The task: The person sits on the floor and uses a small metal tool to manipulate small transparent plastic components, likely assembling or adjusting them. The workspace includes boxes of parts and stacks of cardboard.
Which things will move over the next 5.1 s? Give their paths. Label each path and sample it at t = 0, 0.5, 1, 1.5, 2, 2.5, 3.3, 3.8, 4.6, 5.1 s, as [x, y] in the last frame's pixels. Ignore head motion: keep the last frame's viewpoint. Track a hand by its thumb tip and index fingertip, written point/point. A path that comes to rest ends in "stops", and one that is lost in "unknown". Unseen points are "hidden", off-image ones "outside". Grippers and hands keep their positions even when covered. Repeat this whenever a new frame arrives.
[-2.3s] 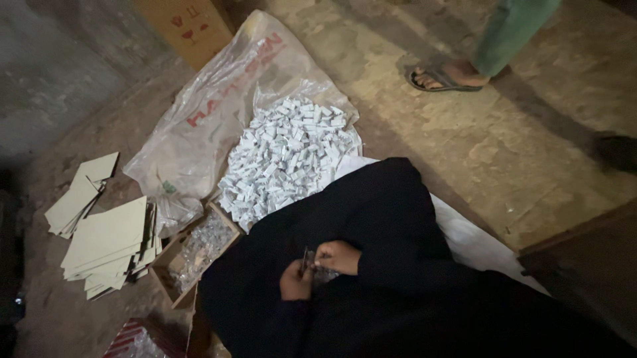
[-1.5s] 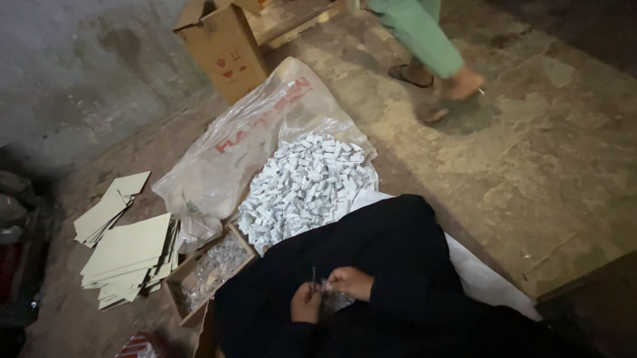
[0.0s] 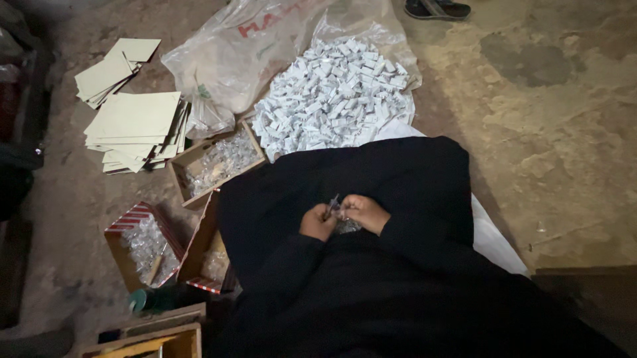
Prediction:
thin metal hand tool: [331, 204] [337, 208] [342, 208] [344, 208] [346, 207] [344, 211] [344, 211] [341, 203] [331, 204] [343, 206]
small clear plastic piece: [337, 210] [340, 214] [350, 201] [343, 204] [347, 207] [345, 214] [346, 219] [346, 214] [349, 216] [344, 211]
right hand: [342, 213]/[342, 213] [344, 216]/[343, 215] [355, 199]/[353, 203] [352, 204]/[351, 205] [350, 207]/[347, 210] [348, 220]/[351, 223] [348, 224]/[346, 223] [348, 214]/[351, 219] [351, 220]/[354, 224] [352, 213]/[353, 217]

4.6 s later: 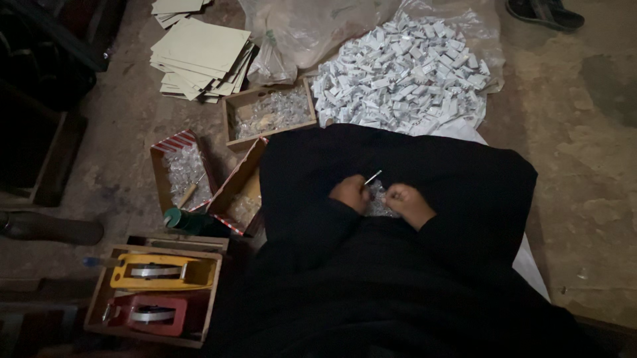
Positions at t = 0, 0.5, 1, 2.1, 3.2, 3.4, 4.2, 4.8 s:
small clear plastic piece: [384, 196] [381, 189] [379, 188] hidden hidden hidden hidden [376, 185]
left hand: [366, 192]/[366, 191] [372, 196]/[374, 193] [376, 190]/[377, 192] [388, 198]/[396, 191] [245, 176]/[245, 179] [271, 146]/[266, 145] [374, 193]/[376, 189] [378, 190]/[374, 189]
right hand: [385, 200]/[387, 205] [387, 193]/[386, 198] [386, 186]/[381, 196] [391, 192]/[394, 160] [384, 207]/[381, 195] [382, 203]/[382, 194] [386, 198]/[385, 196] [382, 189]/[379, 189]

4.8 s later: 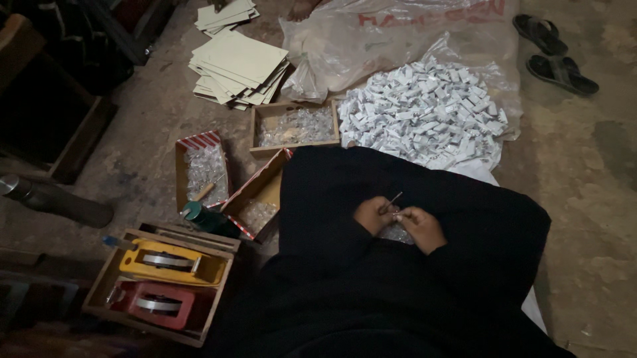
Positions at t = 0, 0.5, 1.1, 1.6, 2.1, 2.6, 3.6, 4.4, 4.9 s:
thin metal hand tool: [392, 201] [394, 205] [398, 206] [401, 209] [399, 212] [397, 213] hidden hidden [397, 211]
small clear plastic piece: [394, 212] [396, 213] [397, 212] [396, 214] [407, 211] [399, 209] [398, 213] [397, 213] [397, 219]
right hand: [399, 217]/[396, 217] [401, 218]/[399, 215] [403, 214]/[399, 213] [400, 218]/[395, 220] [415, 206]/[410, 207] [408, 210]/[405, 208] [406, 217]/[404, 216] [399, 220]/[399, 225] [398, 227]/[396, 226]

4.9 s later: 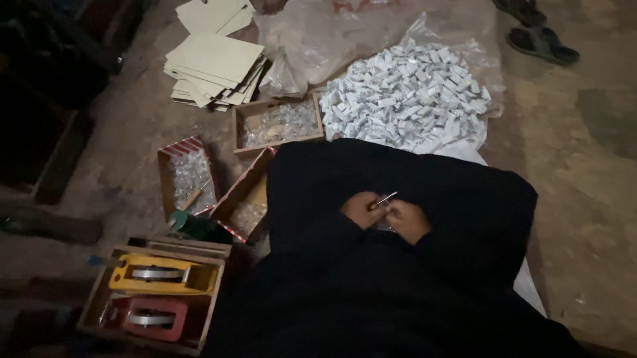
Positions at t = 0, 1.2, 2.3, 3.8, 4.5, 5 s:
thin metal hand tool: [384, 199] [379, 193] [379, 190] [369, 184] [376, 193] [377, 193]
left hand: [384, 206]/[378, 206] [380, 203]/[382, 205] [373, 202]/[371, 203] [371, 197]/[372, 198] [377, 203]/[380, 202] [374, 207]/[377, 204]
right hand: [387, 214]/[385, 213] [385, 206]/[384, 212] [381, 203]/[381, 207] [387, 211]/[385, 205] [383, 207]/[382, 206] [392, 206]/[390, 196]

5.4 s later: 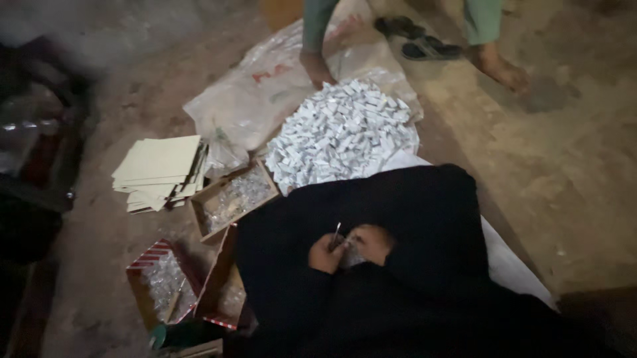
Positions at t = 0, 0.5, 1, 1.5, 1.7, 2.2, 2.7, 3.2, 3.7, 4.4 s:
thin metal hand tool: [334, 234] [342, 237] [336, 236] [349, 232] [346, 233] [354, 241] [352, 239] [350, 237] [348, 235] [345, 235]
right hand: [351, 240]/[348, 239] [347, 240]/[345, 239] [352, 245]/[352, 246] [361, 240]/[356, 240] [361, 240]/[359, 242] [364, 234]/[362, 236] [355, 244]/[354, 246] [359, 243]/[357, 244] [359, 254]/[360, 256] [357, 242]/[357, 245]

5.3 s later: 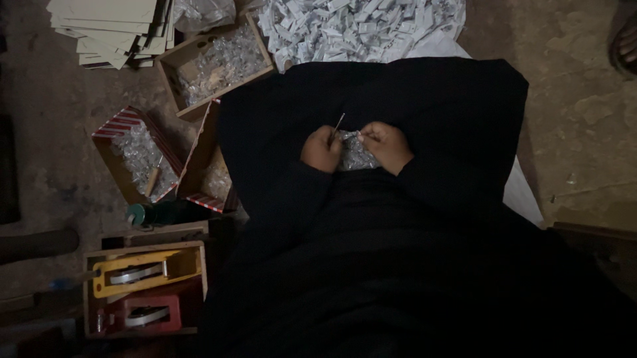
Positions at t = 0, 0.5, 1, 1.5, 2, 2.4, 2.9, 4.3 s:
thin metal hand tool: [337, 125] [338, 128] [317, 118] [335, 132] [342, 132] [338, 132] [343, 133] hidden
left hand: [337, 141]/[337, 139] [340, 140]/[344, 137] [326, 135]/[330, 133] [334, 150]/[334, 145] [341, 144]/[347, 146] stops
right hand: [359, 138]/[357, 138] [360, 140]/[357, 141] [374, 124]/[377, 107] [378, 117]/[380, 99] [357, 148]/[352, 138] [363, 135]/[360, 137] [355, 147]/[353, 152] [355, 143]/[358, 147]

